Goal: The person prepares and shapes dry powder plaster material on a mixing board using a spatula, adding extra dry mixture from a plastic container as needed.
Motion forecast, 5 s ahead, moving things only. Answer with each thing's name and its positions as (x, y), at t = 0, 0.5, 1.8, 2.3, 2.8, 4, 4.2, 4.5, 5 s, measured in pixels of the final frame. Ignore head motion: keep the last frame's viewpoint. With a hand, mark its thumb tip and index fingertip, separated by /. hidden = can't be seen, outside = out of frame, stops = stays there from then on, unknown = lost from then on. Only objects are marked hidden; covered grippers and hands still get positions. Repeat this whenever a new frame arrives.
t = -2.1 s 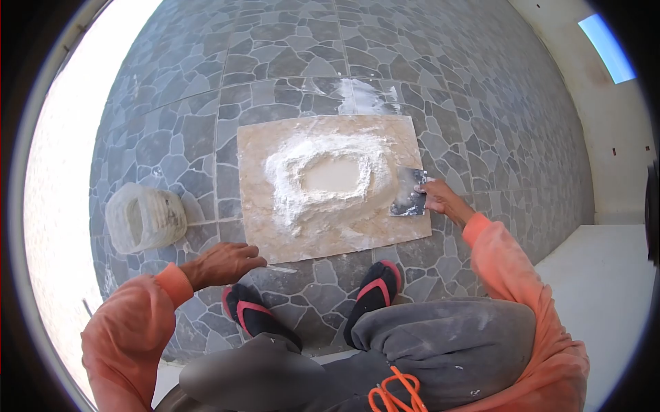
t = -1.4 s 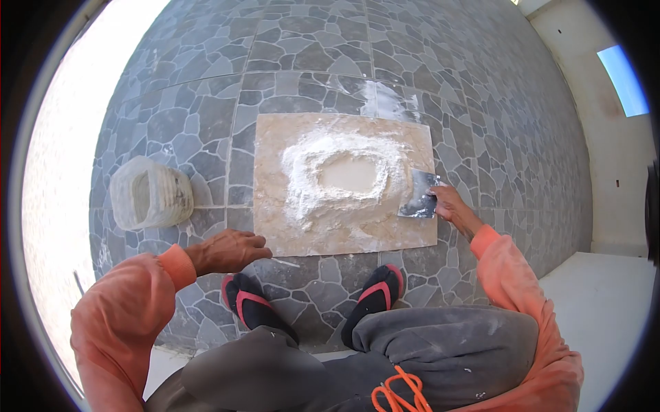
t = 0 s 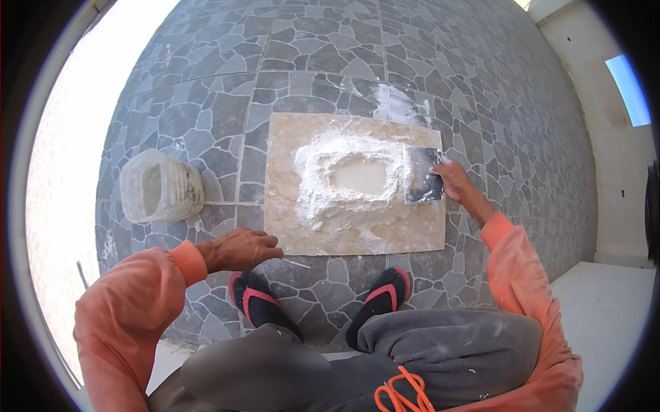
shiny wide metal scraper: (423, 175) (412, 157) (392, 145) (450, 184) (431, 173) (373, 146) (360, 141) (338, 141) (341, 156)
right hand: (431, 168)/(425, 159) (419, 150)/(414, 142) (412, 151)/(405, 139) (456, 180)/(454, 174) (434, 165)/(430, 161) (377, 137)/(373, 129) (367, 136)/(361, 123) (358, 142)/(351, 130) (367, 155)/(352, 147)

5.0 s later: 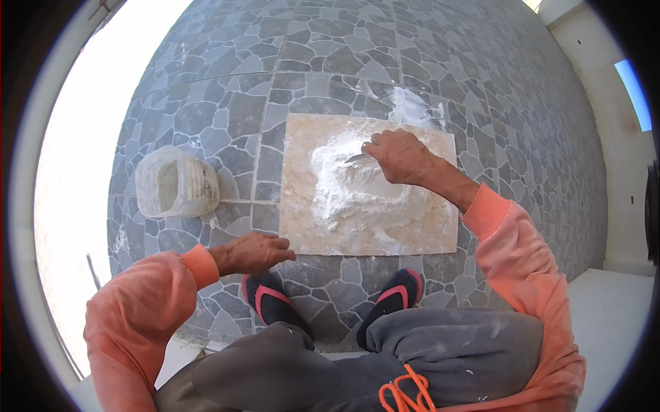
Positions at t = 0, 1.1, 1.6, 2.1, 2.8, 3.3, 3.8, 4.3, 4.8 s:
shiny wide metal scraper: (358, 158) (442, 149) (423, 142) (410, 135) (374, 149) (462, 182) (443, 188) (445, 179) (442, 171)
right hand: (384, 157)/(369, 148) (449, 142)/(447, 134) (424, 135)/(421, 124) (414, 128)/(407, 119) (397, 146)/(381, 135) (469, 175)/(464, 170) (447, 181)/(442, 174) (451, 172)/(446, 164) (449, 162)/(442, 157)

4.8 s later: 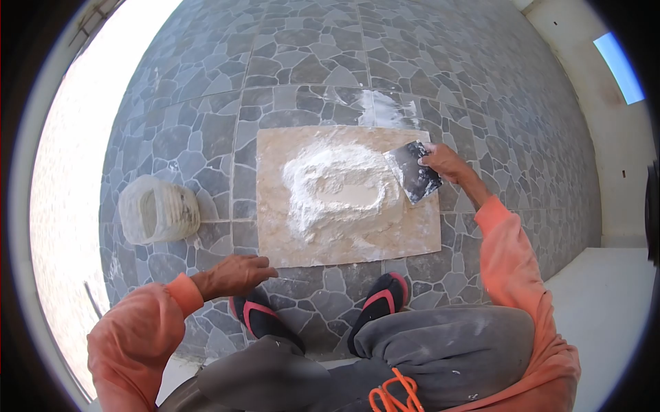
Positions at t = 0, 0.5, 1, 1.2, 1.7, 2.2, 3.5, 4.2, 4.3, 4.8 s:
shiny wide metal scraper: (415, 171) (380, 182) (369, 192) (371, 191) (385, 202) (386, 207) (404, 224) (383, 224) (376, 225) (364, 223)
dark plaster-crusted scraper: (289, 279) (290, 279) (291, 280) (292, 280) (330, 214) (369, 188) (293, 259) (290, 258) (290, 257) (282, 250)
left hand: (259, 279)/(272, 274) (260, 279)/(273, 275) (259, 279)/(273, 274) (261, 279)/(274, 273) (321, 230)/(314, 220) (362, 210)/(357, 193) (281, 276)/(278, 260) (279, 277)/(275, 262) (279, 276)/(275, 262) (272, 267)/(269, 250)
right hand: (421, 161)/(415, 157) (396, 179)/(385, 169) (392, 191)/(381, 186) (394, 191)/(385, 182) (389, 188)/(393, 180) (394, 191)/(389, 193) (413, 222)/(411, 214) (402, 223)/(397, 216) (394, 223)/(388, 217) (383, 226)/(376, 220)

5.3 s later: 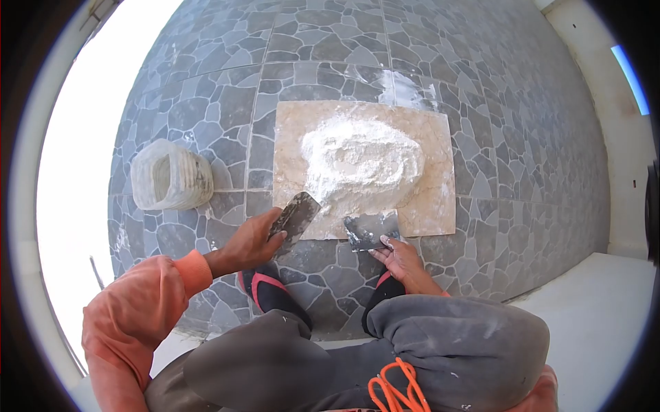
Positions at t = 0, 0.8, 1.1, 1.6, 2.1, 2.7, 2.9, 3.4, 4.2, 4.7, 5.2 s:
shiny wide metal scraper: (372, 230) (361, 220) (360, 207) (357, 184) (363, 222) (328, 217) (330, 217) (358, 209) (393, 227) (389, 216) (396, 203)
dark plaster-crusted scraper: (294, 219) (286, 216) (284, 215) (284, 215) (278, 209) (267, 202) (268, 202) (271, 203) (280, 205) stops
left hand: (283, 235)/(280, 219) (276, 230)/(273, 213) (274, 229)/(272, 212) (274, 229)/(271, 211) (269, 222)/(266, 202) (258, 214)/(252, 194) (260, 214)/(254, 193) (262, 215)/(257, 192) (270, 217)/(267, 199) stops
right hand: (385, 238)/(384, 233) (374, 225)/(371, 217) (373, 211)/(371, 201) (380, 187)/(375, 183) (383, 229)/(379, 226) (340, 228)/(338, 224) (346, 225)/(343, 221) (383, 211)/(376, 208) (412, 227)/(406, 224) (409, 215)/(407, 214) (418, 206)/(414, 202)

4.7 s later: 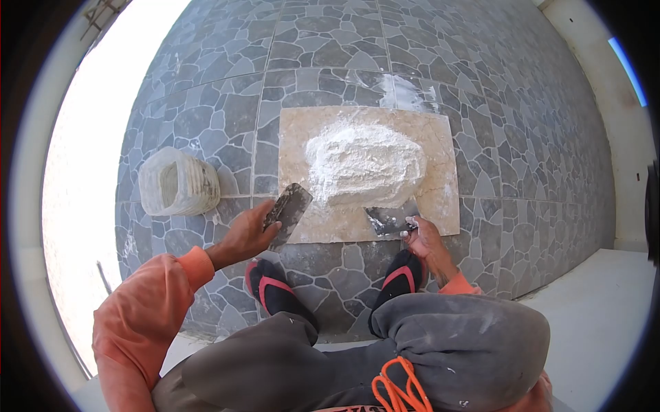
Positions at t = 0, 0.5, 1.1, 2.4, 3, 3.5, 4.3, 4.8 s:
shiny wide metal scraper: (393, 218) (399, 205) (399, 180) (437, 179) (424, 167) (415, 148) (421, 114) (402, 121)
dark plaster-crusted scraper: (288, 211) (288, 212) (388, 172) (328, 184) (343, 183) (387, 146) (337, 192) (327, 198)
left hand: (278, 224)/(275, 207) (279, 224)/(277, 207) (364, 183)/(378, 168) (317, 195)/(314, 184) (335, 193)/(330, 182) (376, 165)/(373, 149) (321, 210)/(321, 196) (313, 218)/(313, 203)
right hand: (412, 216)/(411, 216) (421, 207)/(417, 203) (410, 174)/(403, 170) (437, 174)/(436, 176) (430, 164)/(426, 166) (422, 143)/(417, 148) (425, 109)/(426, 108) (403, 117)/(405, 115)

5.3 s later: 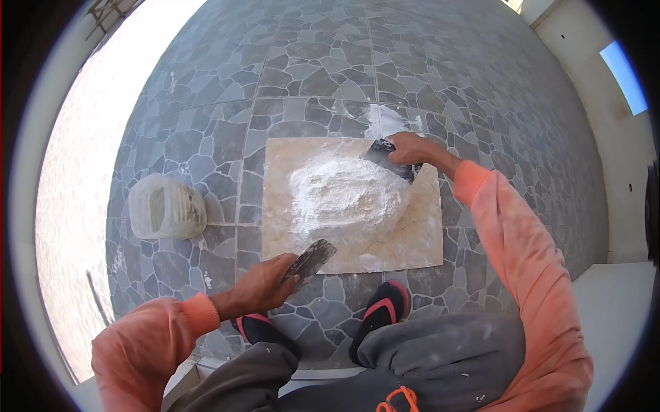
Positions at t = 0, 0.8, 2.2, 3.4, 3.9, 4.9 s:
shiny wide metal scraper: (390, 159) (316, 139) (321, 170) (344, 198) (350, 190) (366, 190)
dark plaster-crusted scraper: (308, 263) (295, 260) (297, 256) (267, 235) stops
left hand: (296, 282)/(295, 266) (285, 278)/(283, 264) (285, 274)/(286, 258) (261, 245)/(252, 225) (259, 244)/(254, 229) (259, 244)/(255, 230)
right hand: (393, 157)/(389, 151) (329, 131)/(319, 127) (342, 164)/(332, 163) (358, 213)/(356, 200) (364, 200)/(364, 189) (388, 192)/(387, 192)

